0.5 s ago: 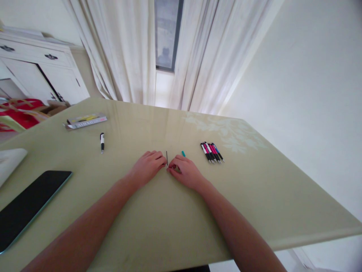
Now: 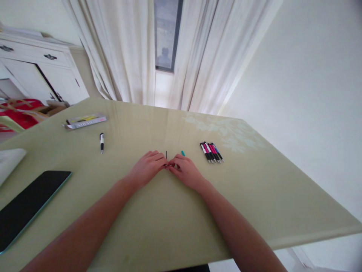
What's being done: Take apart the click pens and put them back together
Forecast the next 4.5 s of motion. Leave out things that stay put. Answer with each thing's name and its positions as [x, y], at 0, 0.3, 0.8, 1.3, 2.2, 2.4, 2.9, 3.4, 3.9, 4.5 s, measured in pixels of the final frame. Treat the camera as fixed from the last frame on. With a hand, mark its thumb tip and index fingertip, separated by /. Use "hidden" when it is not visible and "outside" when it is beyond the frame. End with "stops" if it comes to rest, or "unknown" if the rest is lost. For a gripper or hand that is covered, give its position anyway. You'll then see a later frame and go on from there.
black pen grip section: [166, 165] [166, 165] [166, 166] [165, 164] [164, 163] [164, 163] [162, 159] [166, 160] [170, 161] [178, 157]
left hand: [167, 167]/[166, 166] [168, 166]/[167, 166] [167, 165]/[167, 166] [167, 165]/[167, 165] [167, 165]/[167, 164] [167, 164]/[167, 164] [165, 160]/[166, 160] [166, 161]/[170, 161] [170, 158]/[165, 156] [160, 156]/[161, 154]
right hand: [168, 167]/[168, 167] [168, 167]/[167, 167] [169, 168]/[168, 169] [169, 167]/[168, 168] [169, 165]/[167, 167] [170, 165]/[168, 167] [175, 163]/[176, 164] [175, 161]/[177, 161] [170, 164]/[170, 165] [180, 162]/[183, 164]

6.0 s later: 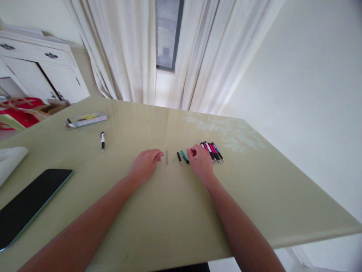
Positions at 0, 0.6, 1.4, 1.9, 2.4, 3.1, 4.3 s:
black pen grip section: [179, 158] [179, 158] hidden hidden hidden [178, 157] [169, 156]
thin ink refill: [167, 157] [166, 165] [158, 149] [161, 150] [161, 150] [157, 146] [158, 146]
left hand: [161, 154]/[164, 157] [166, 162]/[167, 164] [160, 145]/[157, 147] [163, 147]/[159, 148] [167, 152]/[165, 152] [161, 145]/[160, 142] [163, 147]/[161, 144]
right hand: [189, 149]/[190, 154] [174, 160]/[175, 160] [173, 158]/[175, 157] [174, 157]/[175, 156] [173, 158]/[174, 157] [180, 160]/[179, 157] [173, 161]/[173, 157]

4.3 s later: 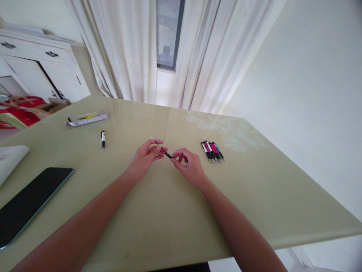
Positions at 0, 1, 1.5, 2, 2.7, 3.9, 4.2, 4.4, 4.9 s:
teal click pen barrel: hidden [185, 158] [185, 158] [181, 154] [177, 158] [175, 159] stops
black pen grip section: [169, 156] [170, 155] [167, 159] [159, 160] [161, 159] [162, 158] [162, 159] stops
thin ink refill: [158, 145] [163, 149] [164, 147] [166, 148] hidden hidden hidden hidden hidden
left hand: [163, 146]/[162, 144] [169, 152]/[170, 151] [167, 150]/[166, 143] [167, 150]/[166, 150] [171, 160]/[170, 156] [172, 160]/[170, 158] stops
right hand: [173, 160]/[173, 157] [174, 159]/[173, 156] [189, 148]/[190, 148] [183, 155]/[183, 154] [177, 158]/[177, 157] [175, 158]/[173, 164] [176, 157]/[177, 167] [177, 157]/[176, 167] [176, 158]/[175, 165]

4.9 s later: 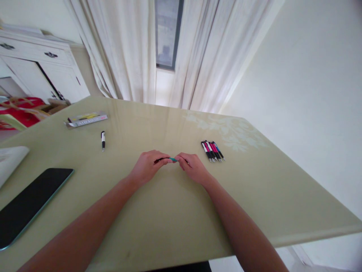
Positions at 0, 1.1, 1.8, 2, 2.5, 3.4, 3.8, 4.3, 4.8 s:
black pen grip section: [160, 160] [160, 158] [158, 158] [161, 158] [162, 155] [167, 153] stops
left hand: [171, 160]/[172, 160] [170, 157]/[170, 161] [172, 158]/[168, 158] [172, 160]/[168, 158] [169, 154]/[168, 155] [166, 150]/[165, 151] [166, 152]/[164, 149] [164, 147]/[163, 147] [163, 148]/[162, 150]

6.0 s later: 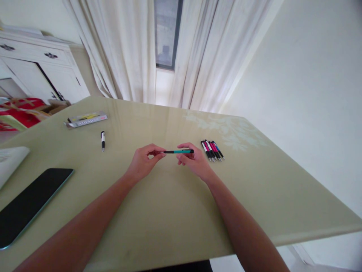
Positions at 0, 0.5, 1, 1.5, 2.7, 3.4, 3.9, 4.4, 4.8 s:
teal click pen barrel: [183, 152] [210, 134] [212, 146] stops
black pen grip section: [169, 152] [185, 153] [201, 154] [215, 155] stops
white click pen with black grip: [103, 141] [103, 141] [122, 137] [174, 155] [172, 156] [174, 159] [174, 162] [176, 163] [175, 166]
left hand: [166, 154]/[166, 152] [139, 143]/[136, 139] [117, 143]/[122, 140] [166, 155]/[170, 152] [165, 153]/[165, 151] [166, 153]/[164, 156] [164, 152]/[161, 160] stops
right hand: [177, 154]/[178, 148] [206, 138]/[206, 146] [213, 146]/[213, 148] [174, 158]/[172, 157] [171, 155]/[175, 155] [170, 155]/[179, 157] [169, 159]/[178, 160] stops

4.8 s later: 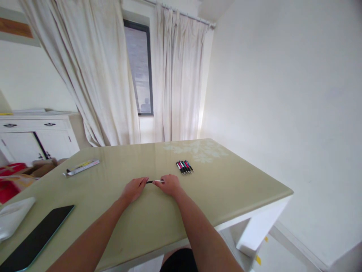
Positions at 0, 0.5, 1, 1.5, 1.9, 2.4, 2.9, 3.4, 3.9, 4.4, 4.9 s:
white click pen with black grip: [154, 181] [155, 180] [155, 181] [155, 180] [158, 181] [171, 177] [166, 183] hidden hidden hidden [169, 178]
left hand: [148, 177]/[146, 186] [150, 177]/[147, 183] [149, 177]/[147, 185] [153, 182]/[155, 181] [153, 183]/[154, 186] [150, 181]/[153, 182] [155, 182]/[153, 188] [149, 179]/[149, 184] [144, 177]/[145, 180] [147, 181]/[147, 184] [154, 185]/[154, 188]
right hand: [153, 181]/[163, 184] [154, 180]/[163, 183] [155, 181]/[163, 184] [156, 182]/[160, 183] [162, 181]/[163, 184] [171, 177]/[171, 181] [161, 183]/[160, 180] [166, 179]/[162, 179] [157, 185]/[157, 187] [162, 182]/[161, 181] [171, 180]/[170, 178]

